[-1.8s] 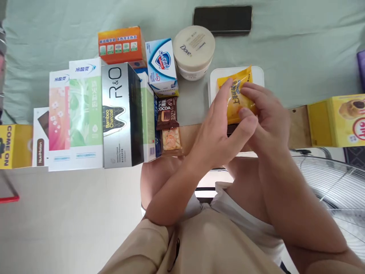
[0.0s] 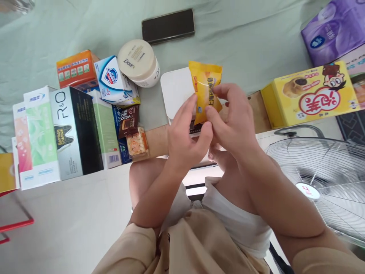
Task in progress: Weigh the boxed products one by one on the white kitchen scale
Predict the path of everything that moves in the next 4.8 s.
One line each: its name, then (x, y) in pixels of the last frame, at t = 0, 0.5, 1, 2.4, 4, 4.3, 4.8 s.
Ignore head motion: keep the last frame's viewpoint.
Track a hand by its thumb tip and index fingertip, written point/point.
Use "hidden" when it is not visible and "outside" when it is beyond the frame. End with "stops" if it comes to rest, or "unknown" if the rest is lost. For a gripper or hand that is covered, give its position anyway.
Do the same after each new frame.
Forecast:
yellow soap packet: (205, 91) (247, 106) (254, 104) (256, 110) stops
brown cocoa snack packet: (128, 121) (128, 121) (128, 121) (119, 123) (182, 91) stops
left hand: (209, 123)/(201, 95) (249, 120)/(262, 111) (248, 111)/(264, 107) (108, 135)/(125, 116) (170, 106)/(172, 95) (183, 110)/(176, 94) (195, 113)/(191, 98)
right hand: (207, 108)/(209, 94) (247, 119)/(245, 105) (242, 127)/(240, 109) (126, 136)/(126, 139) (202, 101)/(197, 104) (203, 98)/(199, 96) (195, 103)/(188, 97)

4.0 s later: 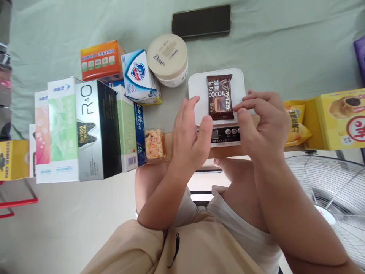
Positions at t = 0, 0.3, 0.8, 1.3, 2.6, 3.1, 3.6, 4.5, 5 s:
brown cocoa snack packet: (220, 97) (220, 97) (221, 94) (288, 99) (254, 134) stops
clear-wrapped pastry: (155, 145) (155, 145) (155, 145) (155, 145) hidden (228, 128) (272, 120) (269, 120) (267, 120)
left hand: (208, 113)/(204, 98) (218, 117)/(207, 97) (229, 121)/(222, 103) (251, 134)/(244, 109) (151, 139)/(159, 119) (224, 157)/(221, 122) (301, 143)/(280, 120) (242, 177)/(244, 159) unknown
right hand: (239, 109)/(231, 112) (238, 105)/(233, 102) (227, 110)/(220, 102) (294, 115)/(282, 100) (156, 149)/(147, 138) (220, 147)/(226, 120) (260, 134)/(266, 108) (241, 138)/(238, 131) (122, 171)/(110, 152)

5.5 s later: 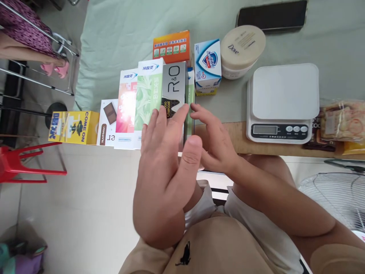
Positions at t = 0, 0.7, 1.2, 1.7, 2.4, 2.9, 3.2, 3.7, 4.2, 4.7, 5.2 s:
silver and black R&O toothpaste box: (174, 100) (183, 100) (231, 114) outside outside outside outside outside stops
green toothpaste box: (148, 95) (148, 95) (148, 95) (148, 95) (148, 95) (148, 95) (148, 95) (148, 95) (148, 95) (146, 104) (150, 80)
left hand: (199, 141)/(190, 106) (240, 165)/(223, 103) unknown
right hand: (188, 144)/(186, 116) (193, 145)/(192, 111) (305, 126)/(271, 109) outside unknown

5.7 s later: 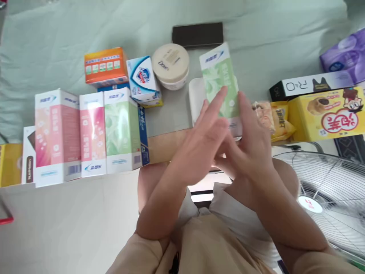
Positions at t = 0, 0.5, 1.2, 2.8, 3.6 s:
green toothpaste box: (221, 90) (236, 93) (220, 87) (348, 20) (354, 62)
left hand: (225, 115)/(232, 87) (230, 66)/(237, 60) (226, 111)/(219, 86) unknown
right hand: (216, 132)/(232, 91) (256, 85)/(245, 70) (233, 84)/(230, 85) outside/(355, 15) outside

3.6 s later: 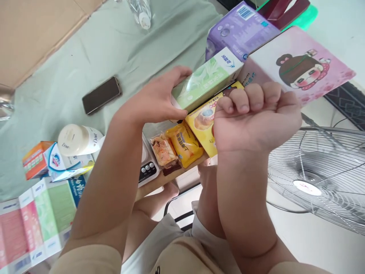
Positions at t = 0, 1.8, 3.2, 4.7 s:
green toothpaste box: (51, 213) (51, 213) outside (80, 179)
left hand: (186, 117)/(196, 74) outside outside (77, 205)/(86, 182)
right hand: (282, 85)/(264, 107) (4, 216)/(25, 233) unknown

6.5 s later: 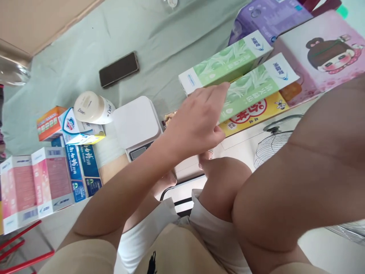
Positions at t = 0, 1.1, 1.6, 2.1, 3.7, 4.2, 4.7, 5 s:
green toothpaste box: (251, 90) (250, 78) (250, 77) (246, 90) stops
pink toothpaste box: (50, 180) (50, 180) (50, 180) (50, 180) (42, 179) (26, 178) (60, 133) (120, 116)
left hand: (213, 127)/(232, 96) (227, 115)/(223, 76) (220, 112)/(226, 73) (208, 110)/(209, 60) outside/(4, 194) outside outside/(39, 157) (62, 163)/(86, 126)

